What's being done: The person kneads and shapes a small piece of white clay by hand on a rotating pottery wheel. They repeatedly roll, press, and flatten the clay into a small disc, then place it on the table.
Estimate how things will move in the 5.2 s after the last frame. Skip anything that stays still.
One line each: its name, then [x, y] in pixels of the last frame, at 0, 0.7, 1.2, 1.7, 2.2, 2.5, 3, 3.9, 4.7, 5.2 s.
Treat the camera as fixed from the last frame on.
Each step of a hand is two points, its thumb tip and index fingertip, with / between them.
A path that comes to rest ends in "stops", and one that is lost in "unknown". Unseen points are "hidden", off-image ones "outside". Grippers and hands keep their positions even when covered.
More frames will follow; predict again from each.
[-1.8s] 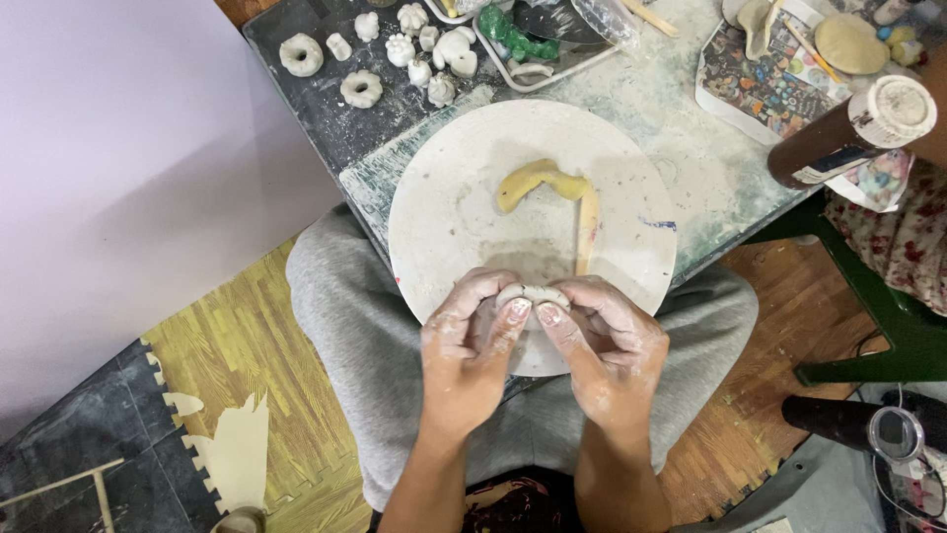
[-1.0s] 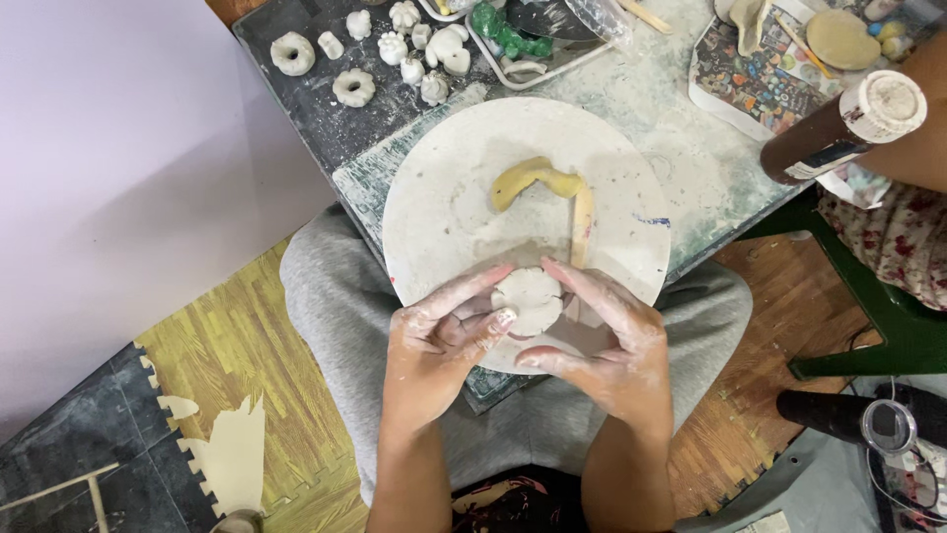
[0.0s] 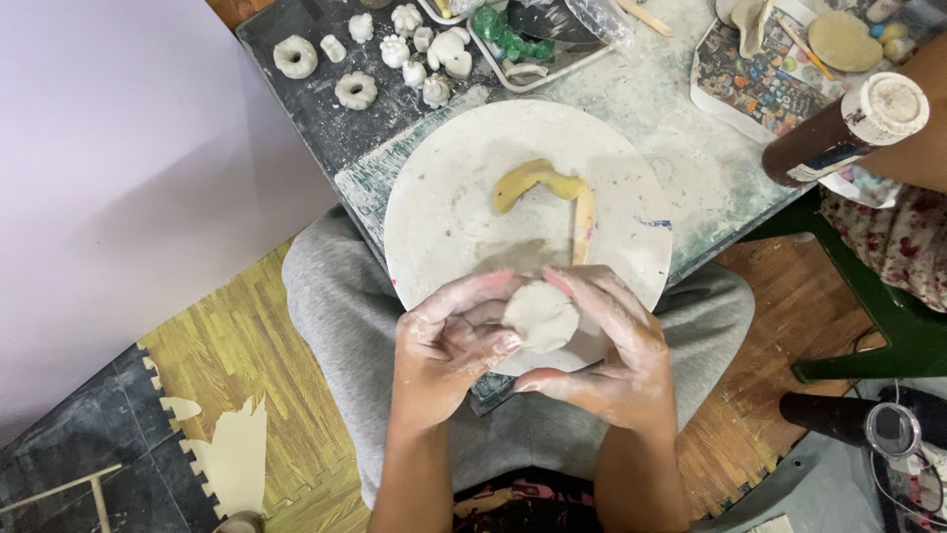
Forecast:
small white clay disc: [540, 317] [537, 329] [543, 346] [542, 304] [537, 316] [537, 318] [531, 303] [537, 297] [534, 310] [535, 324]
left hand: [514, 342]/[499, 275] [541, 328]/[547, 306] [548, 345]/[552, 325] [527, 334]/[528, 289] [519, 340]/[522, 289] [513, 333]/[517, 296] [517, 313]/[529, 271] [520, 301]/[529, 275] [521, 322]/[521, 295] [532, 344]/[531, 310]
right hand: [520, 383]/[556, 276] [519, 365]/[528, 289] [515, 377]/[531, 306] [550, 324]/[567, 268] [559, 319]/[561, 293] [556, 320]/[558, 302] [546, 315]/[543, 266] [552, 302]/[555, 261] [540, 317]/[549, 292] [549, 331]/[549, 304]

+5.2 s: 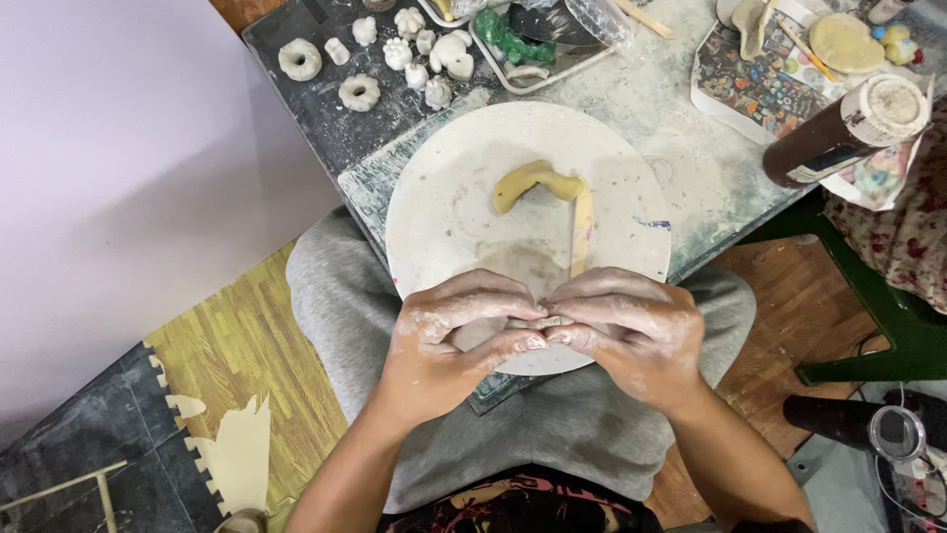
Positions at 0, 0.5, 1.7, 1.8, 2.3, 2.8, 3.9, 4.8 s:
small white clay disc: [540, 323] [556, 331] [568, 379] [564, 382] [552, 342] [541, 325] [545, 282] [536, 291]
left hand: [537, 343]/[536, 309] [538, 343]/[536, 315] [562, 407]/[550, 378] [554, 398]/[542, 373] [531, 339]/[542, 309] [535, 315]/[545, 288] [519, 291]/[526, 274] [520, 294]/[520, 302]
right hand: [554, 330]/[555, 304] [562, 341]/[570, 309] [565, 403]/[584, 355] [566, 402]/[584, 362] [572, 333]/[577, 299] [559, 308]/[559, 280] [561, 284]/[554, 267] [559, 294]/[550, 308]

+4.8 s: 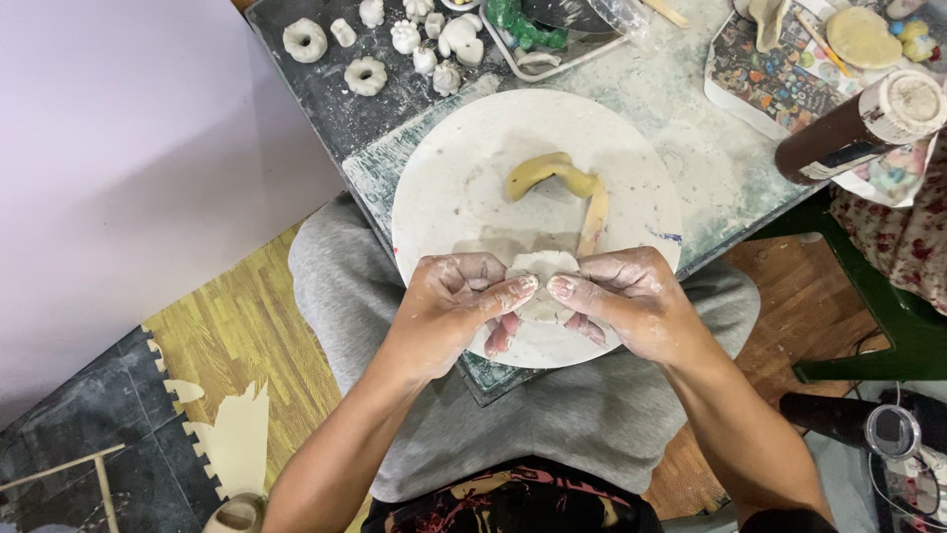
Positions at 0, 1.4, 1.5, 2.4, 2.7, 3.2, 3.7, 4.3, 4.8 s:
small white clay disc: [543, 286] [544, 297] [542, 303] [551, 308] [551, 311] [556, 325] [552, 315] [541, 293] [524, 268]
left hand: [528, 289]/[527, 298] [539, 326]/[557, 308] [541, 331]/[559, 327] [549, 341]/[557, 346] [542, 342]/[553, 340] [549, 364]/[563, 356] [553, 363]/[561, 354] [523, 320]/[523, 271] [502, 251]/[514, 236]
right hand: [566, 289]/[557, 304] [569, 325]/[541, 312] [574, 327]/[542, 322] [568, 324]/[542, 300] [566, 362]/[556, 321] [567, 376]/[581, 339] [567, 372]/[577, 330] [569, 308]/[568, 270] [570, 268]/[556, 214]

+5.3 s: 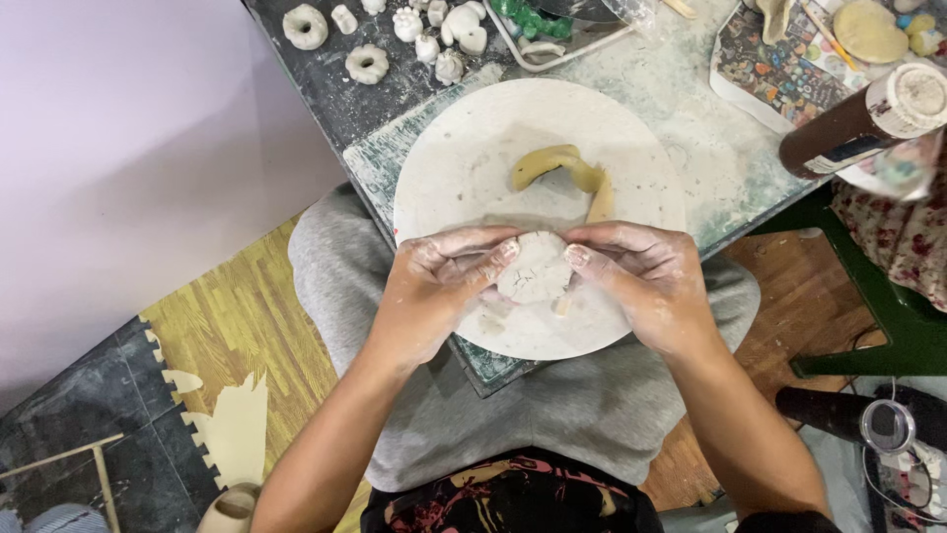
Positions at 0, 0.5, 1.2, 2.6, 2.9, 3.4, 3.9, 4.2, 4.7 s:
small white clay disc: [534, 266] [538, 279] [546, 293] [547, 309] [542, 322] [529, 325] [534, 327] [532, 317] [538, 314]
left hand: [512, 262]/[522, 230] [532, 279]/[535, 241] [525, 286]/[530, 259] [529, 317]/[534, 289] [525, 318]/[534, 290] [510, 310]/[514, 286] [506, 326]/[517, 291] [514, 310]/[517, 282] [517, 327]/[525, 280]
right hand: [578, 262]/[569, 234] [571, 284]/[579, 253] [569, 289]/[571, 265] [567, 287]/[565, 271] [555, 302]/[561, 281] [541, 306]/[546, 284] [555, 313]/[554, 288] [548, 310]/[550, 288] [563, 306]/[560, 277]

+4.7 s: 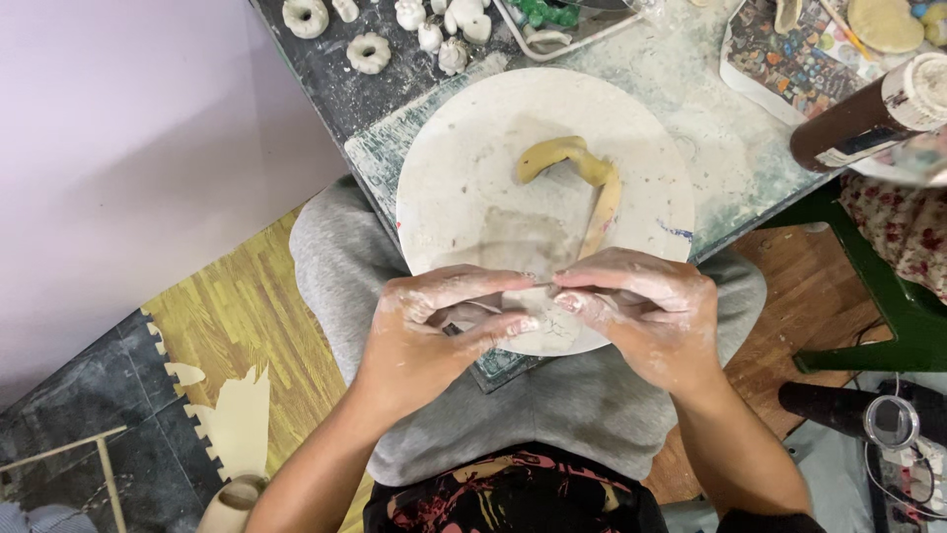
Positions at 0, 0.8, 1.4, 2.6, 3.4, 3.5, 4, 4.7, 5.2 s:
small white clay disc: [542, 311] [543, 304] [552, 305] [547, 300] [548, 307] [548, 306] [544, 288] [545, 286] [551, 282]
left hand: [520, 324]/[529, 276] [522, 314]/[524, 280] [535, 310]/[538, 282] [534, 323]/[541, 270] [531, 315]/[540, 280] [531, 310]/[536, 281] [528, 305]/[543, 263] [525, 304]/[534, 257] [531, 302]/[527, 290]
right hand: [567, 303]/[565, 273] [574, 306]/[571, 274] [573, 304]/[577, 283] [570, 290]/[576, 246] [566, 307]/[560, 279] [566, 307]/[560, 281] [561, 300]/[557, 267] [560, 310]/[553, 275] [564, 298]/[569, 292]

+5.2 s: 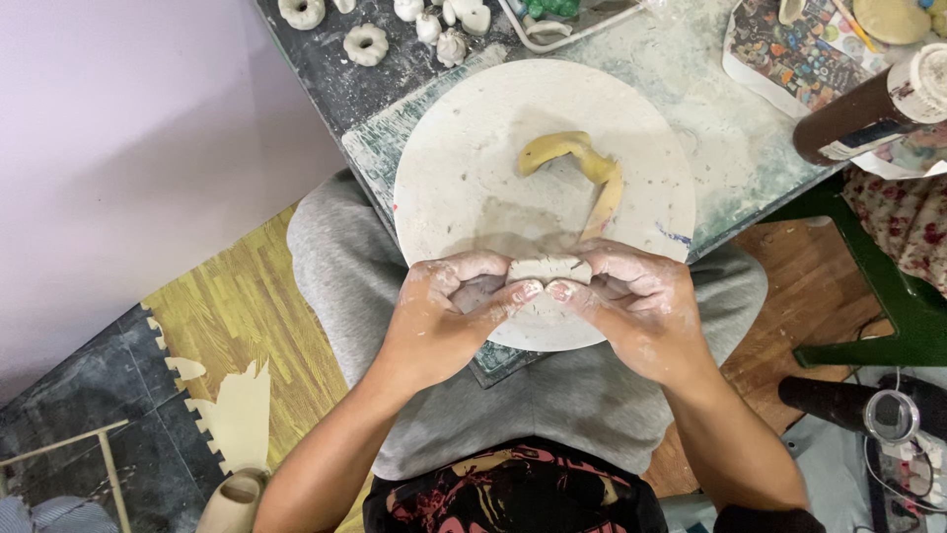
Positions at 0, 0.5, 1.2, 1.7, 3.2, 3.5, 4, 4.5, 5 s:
small white clay disc: [549, 278] [552, 277] [542, 266] [547, 278] [554, 306] [554, 319] [550, 307] [548, 305] [561, 268]
left hand: [528, 299]/[524, 286] [530, 291]/[528, 274] [537, 285]/[531, 274] [541, 304]/[537, 284] [541, 302]/[543, 282] [541, 311]/[547, 284] [533, 291]/[533, 275] [530, 289]/[531, 275] [530, 309]/[532, 261]
right hand: [562, 294]/[567, 288] [560, 303]/[547, 273] [574, 291]/[570, 273] [578, 280]/[573, 272] [573, 297]/[580, 278] [571, 308]/[569, 272] [567, 295]/[564, 270] [565, 288]/[562, 264] [598, 261]/[596, 230]

